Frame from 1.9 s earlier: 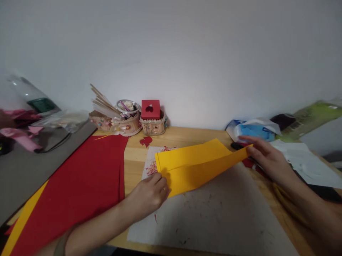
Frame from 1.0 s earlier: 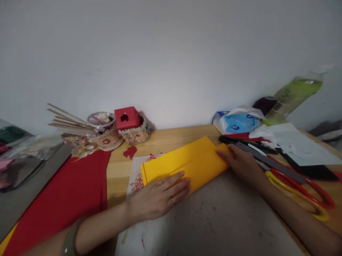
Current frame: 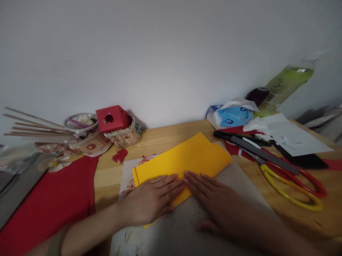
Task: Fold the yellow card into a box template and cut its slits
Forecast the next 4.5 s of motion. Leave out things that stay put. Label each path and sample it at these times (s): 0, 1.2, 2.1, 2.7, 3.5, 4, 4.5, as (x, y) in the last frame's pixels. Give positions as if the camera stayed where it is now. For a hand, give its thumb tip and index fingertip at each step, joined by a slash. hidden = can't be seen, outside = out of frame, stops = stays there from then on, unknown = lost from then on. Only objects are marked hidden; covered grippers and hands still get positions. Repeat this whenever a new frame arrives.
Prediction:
yellow card: (181, 168) (182, 169) (180, 173) (178, 176) (182, 171) (176, 164) (174, 163)
flat grey ruler-like strip: (263, 154) (263, 154) (263, 154) (263, 154) (259, 150) (277, 136) (213, 182)
left hand: (172, 209)/(183, 186) (171, 206)/(180, 181) (145, 244)/(159, 223) (139, 248)/(152, 229) (164, 210)/(180, 204) (171, 197)/(184, 186) (172, 197)/(181, 181)
right hand: (195, 228)/(183, 181) (214, 215)/(200, 186) outside/(168, 209) (230, 196)/(218, 176) (265, 153)/(261, 151) (278, 141)/(273, 140) (203, 183)/(214, 184)

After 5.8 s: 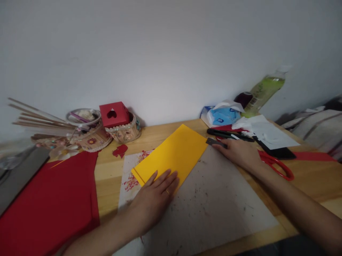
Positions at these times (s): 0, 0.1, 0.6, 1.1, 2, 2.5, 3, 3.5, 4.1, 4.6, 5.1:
yellow card: (171, 159) (171, 159) (171, 162) (172, 162) (172, 161) (172, 161) (172, 162) (172, 162) (183, 194) (203, 195) (187, 186)
flat grey ruler-like strip: (222, 145) (223, 145) (224, 143) (200, 171) (171, 221) (181, 195) (212, 164) (233, 142) (244, 157) stops
left hand: (166, 193)/(178, 180) (167, 193)/(179, 180) (155, 191)/(177, 182) (164, 189)/(171, 170) (163, 186)/(171, 170) (163, 186)/(171, 170) (164, 190)/(169, 168) (168, 193)/(168, 160) (183, 227)/(188, 193) (183, 231)/(191, 188) (167, 179)/(174, 164)
right hand: (214, 144)/(220, 149) (214, 143)/(220, 148) (218, 141)/(225, 146) (205, 168)/(193, 166) (179, 226)/(166, 215) (187, 203)/(177, 195) (190, 225)/(176, 224) (229, 142)/(226, 134) (207, 186)/(209, 196) (203, 153)/(189, 157) (253, 183)/(239, 180)

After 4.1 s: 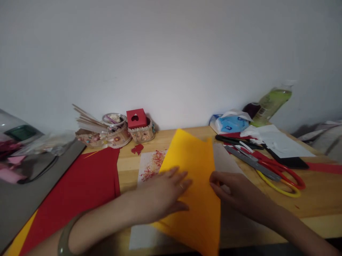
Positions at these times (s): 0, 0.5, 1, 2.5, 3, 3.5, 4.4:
yellow card: (191, 186) (209, 191) (195, 181) (197, 189) (197, 191) (195, 186) (192, 180)
left hand: (191, 210)/(195, 185) (190, 219)/(199, 185) (178, 173)/(184, 162) (146, 192)/(156, 185) (145, 187)/(160, 183) (148, 189)/(155, 185) (159, 170)/(152, 179)
right hand: (213, 182)/(214, 190) (210, 154)/(197, 158) (256, 182)/(243, 179) (247, 200)/(243, 197) (250, 201)/(237, 191) (249, 204)/(235, 194) (234, 178)/(235, 185)

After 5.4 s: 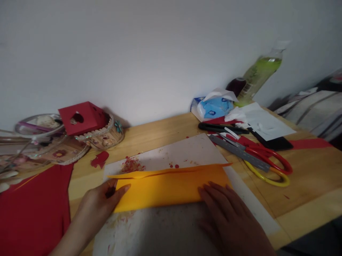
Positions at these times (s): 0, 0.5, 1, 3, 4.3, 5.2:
yellow card: (168, 188) (169, 190) (169, 189) (172, 184) (175, 182) (171, 185)
right hand: (204, 215)/(200, 191) (204, 211)/(204, 187) (202, 209)/(202, 181) (199, 205)/(199, 176) (200, 207)/(201, 179) (185, 241)/(186, 199)

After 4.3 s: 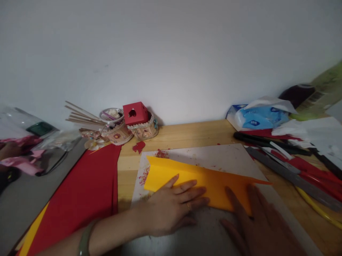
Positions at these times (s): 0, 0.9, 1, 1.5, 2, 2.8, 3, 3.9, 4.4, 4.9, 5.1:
yellow card: (200, 185) (196, 186) (197, 187) (196, 186) (200, 185) (197, 184) (197, 185) (200, 190) (197, 182) (185, 177) (191, 179)
left hand: (196, 224)/(209, 201) (189, 222)/(210, 203) (189, 224)/(210, 203) (157, 208)/(170, 188) (150, 208)/(162, 187) (196, 251)/(201, 207) (196, 249)/(199, 204) (148, 198)/(153, 191) (182, 163)/(186, 164) (174, 163)/(171, 172) (160, 158)/(164, 160)
right hand: (224, 219)/(230, 192) (204, 242)/(210, 204) (217, 245)/(219, 205) (245, 250)/(243, 210) (169, 241)/(175, 199) outside/(246, 217) outside/(253, 218) (282, 243)/(261, 221) (213, 192)/(208, 177) (213, 187)/(205, 186) (241, 190)/(237, 199)

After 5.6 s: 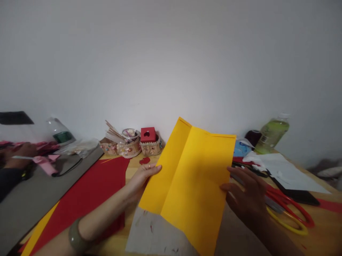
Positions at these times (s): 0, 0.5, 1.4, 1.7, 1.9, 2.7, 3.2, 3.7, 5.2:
yellow card: (191, 181) (194, 178) (193, 180) (196, 183) (191, 184) (177, 177) (178, 180) (176, 184) (192, 183)
left hand: (164, 168)/(168, 168) (162, 172)/(167, 172) (175, 183)/(182, 171) (188, 187)/(189, 165) (197, 188)/(196, 178) (178, 159)/(184, 161) (163, 141)/(166, 138) (170, 141)/(172, 139) (168, 168)/(169, 161)
right hand: (225, 181)/(223, 188) (231, 189)/(229, 194) (201, 175)/(195, 166) (190, 177)/(189, 174) (183, 184)/(186, 177) (183, 198)/(178, 191) (193, 197)/(191, 198) unknown

